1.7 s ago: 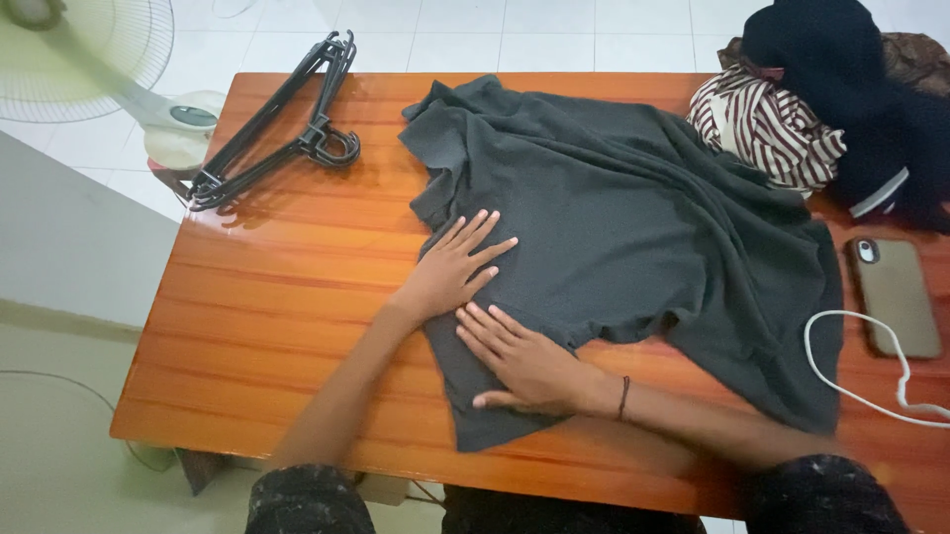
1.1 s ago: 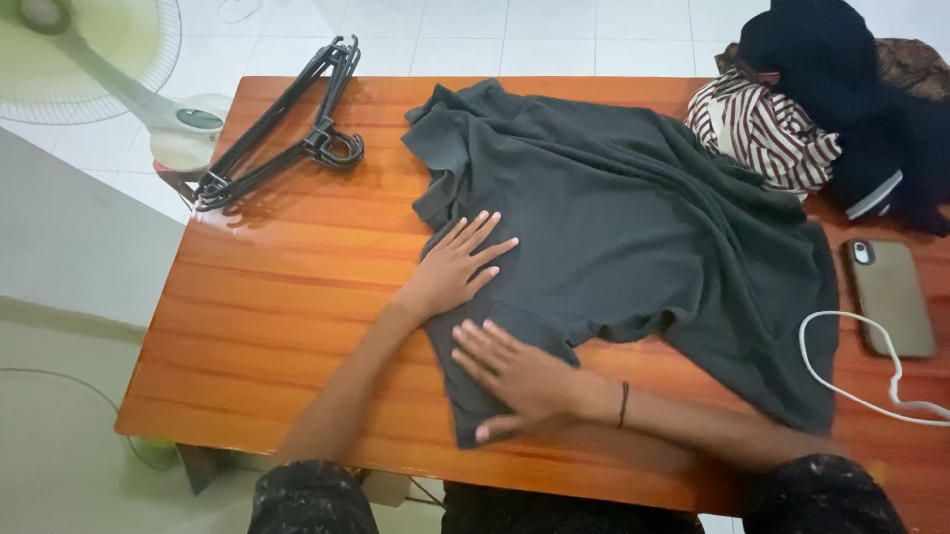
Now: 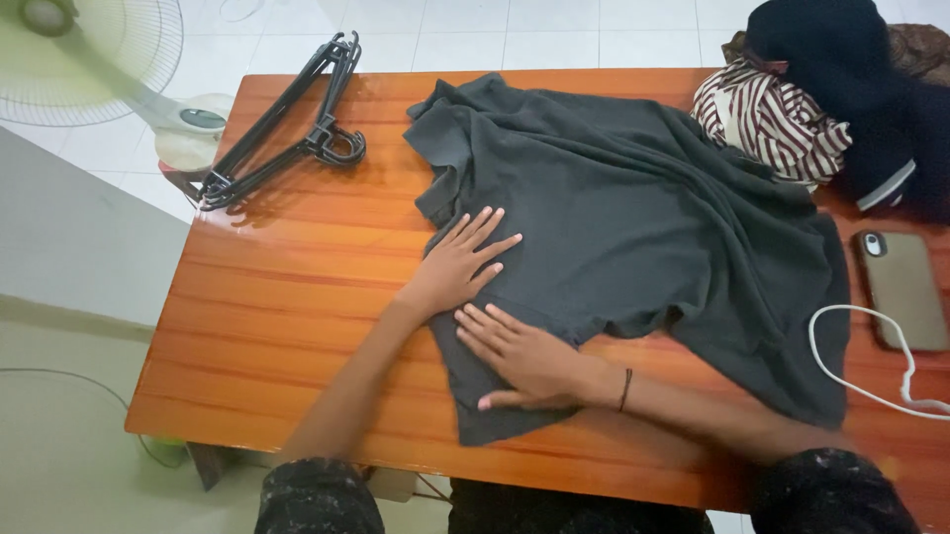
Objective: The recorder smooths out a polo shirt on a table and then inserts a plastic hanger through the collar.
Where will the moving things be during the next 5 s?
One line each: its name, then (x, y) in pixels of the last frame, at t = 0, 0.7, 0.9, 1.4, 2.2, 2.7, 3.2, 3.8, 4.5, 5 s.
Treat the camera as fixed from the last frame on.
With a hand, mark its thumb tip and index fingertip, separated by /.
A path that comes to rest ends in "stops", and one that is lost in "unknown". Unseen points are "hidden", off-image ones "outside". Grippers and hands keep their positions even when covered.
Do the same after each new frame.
left hand: (500, 267)/(520, 239) (499, 268)/(519, 238) (501, 266)/(519, 237) (499, 266)/(519, 236) (501, 267)/(519, 237) (499, 267)/(519, 236) (499, 268)/(519, 242) (499, 267)/(517, 236) (488, 252)/(505, 223) (467, 230)/(489, 212)
right hand: (477, 413)/(455, 334) (481, 448)/(453, 363) (488, 497)/(444, 427) (488, 504)/(448, 399) (488, 514)/(452, 414) (480, 469)/(455, 382) (478, 423)/(454, 341) (474, 423)/(453, 340) (475, 455)/(446, 370) (476, 426)/(451, 341)

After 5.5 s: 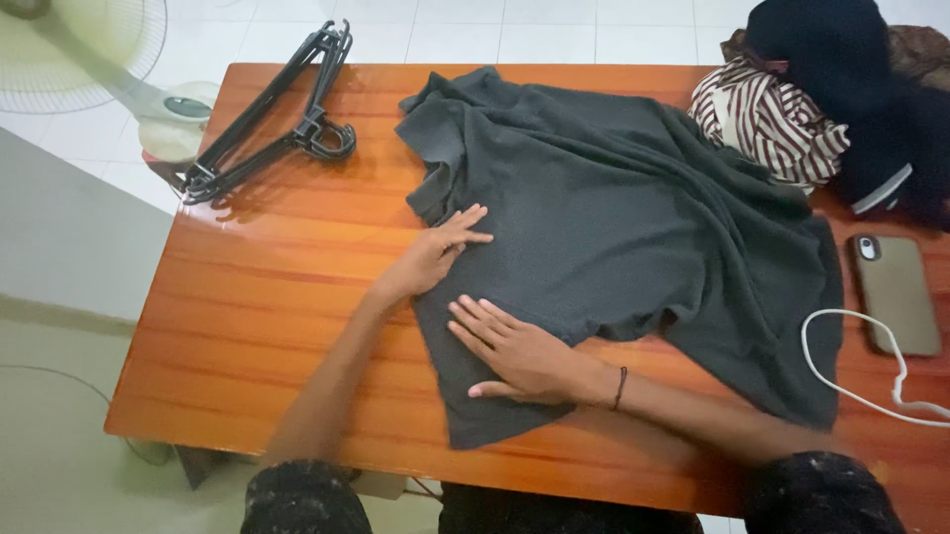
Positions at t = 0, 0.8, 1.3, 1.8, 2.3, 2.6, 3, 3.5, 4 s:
right hand: (468, 398)/(448, 328) (479, 495)/(437, 399) (471, 410)/(451, 326) (476, 392)/(453, 321) (482, 425)/(447, 379) (486, 460)/(457, 367) (477, 415)/(452, 345) (491, 463)/(443, 407) (497, 485)/(447, 437)

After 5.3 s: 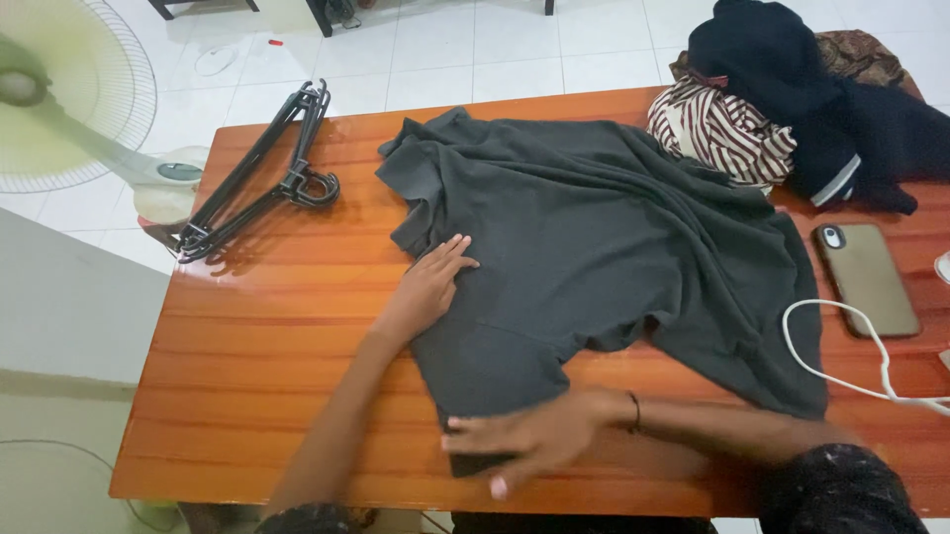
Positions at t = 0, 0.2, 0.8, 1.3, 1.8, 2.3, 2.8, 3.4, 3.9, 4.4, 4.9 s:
right hand: (497, 491)/(441, 443) (476, 404)/(448, 354) (470, 417)/(446, 359) (472, 428)/(443, 377) (485, 479)/(440, 439) (495, 527)/(440, 472) (492, 527)/(442, 438) (493, 530)/(440, 458) (485, 519)/(446, 427) (475, 472)/(450, 389) (479, 509)/(445, 429)

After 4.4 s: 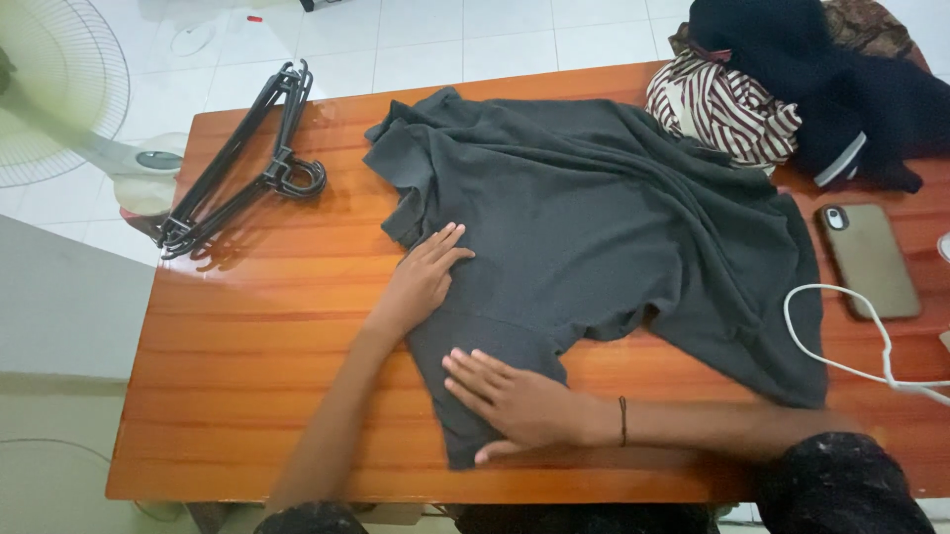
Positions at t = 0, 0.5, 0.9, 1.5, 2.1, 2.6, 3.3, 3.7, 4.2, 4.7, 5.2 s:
right hand: (473, 466)/(445, 383) (478, 504)/(441, 424) (470, 442)/(444, 370) (475, 448)/(445, 373) (475, 464)/(445, 376) (469, 440)/(435, 368) (476, 439)/(449, 358) (500, 522)/(445, 471) outside/(453, 448) (493, 522)/(446, 423) (483, 478)/(447, 389)

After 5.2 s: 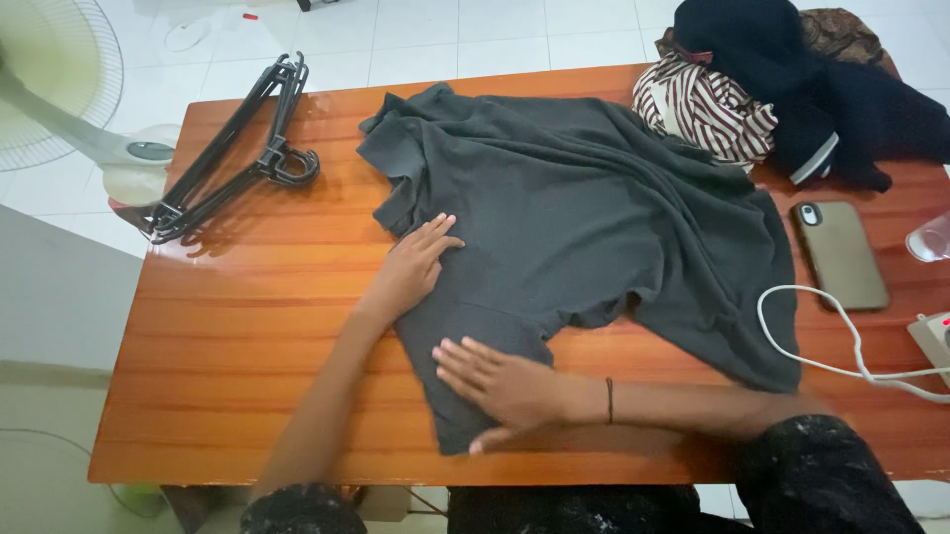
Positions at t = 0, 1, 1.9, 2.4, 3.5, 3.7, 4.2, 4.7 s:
right hand: (471, 457)/(437, 372) (469, 456)/(429, 383) (492, 520)/(430, 456) (470, 479)/(427, 401) (477, 488)/(433, 400) (482, 478)/(434, 467) (495, 515)/(431, 453) (476, 499)/(438, 407)

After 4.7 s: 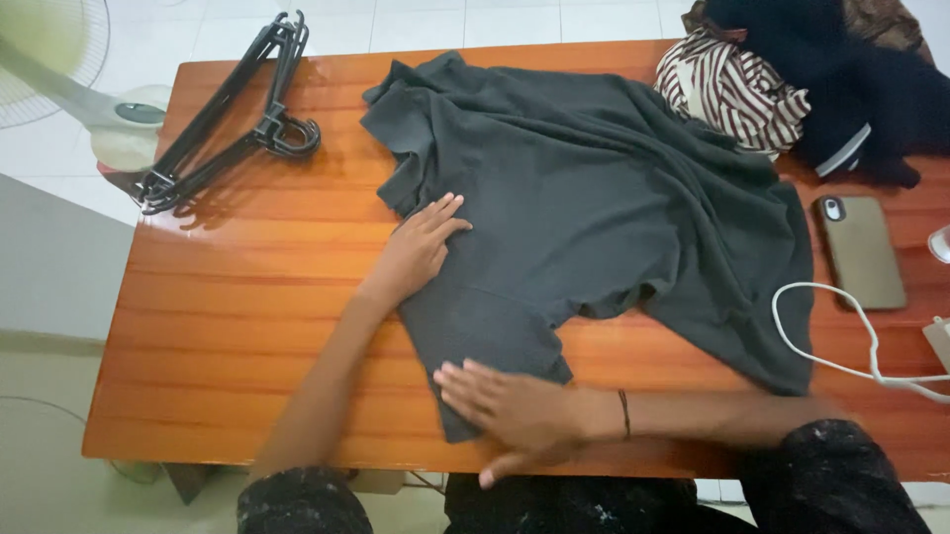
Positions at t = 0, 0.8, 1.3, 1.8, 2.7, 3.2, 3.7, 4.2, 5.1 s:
dark gray polo shirt: (583, 218) (583, 218) (583, 218) (583, 218) (583, 218) (583, 218) (583, 218) (580, 223) (567, 270)
left hand: (438, 243)/(468, 228) (438, 240)/(468, 227) (440, 241)/(470, 226) (439, 238)/(467, 224) (436, 240)/(467, 225) (437, 237)/(467, 226) (438, 239)/(467, 227) (464, 293)/(474, 248) (395, 295)/(362, 281)
right hand: (479, 490)/(441, 394) (493, 480)/(437, 445) (492, 505)/(436, 460) (491, 499)/(438, 419) (466, 387)/(442, 319) (472, 431)/(429, 364) (488, 505)/(438, 432) (578, 238)/(580, 190) (554, 300)/(552, 245)

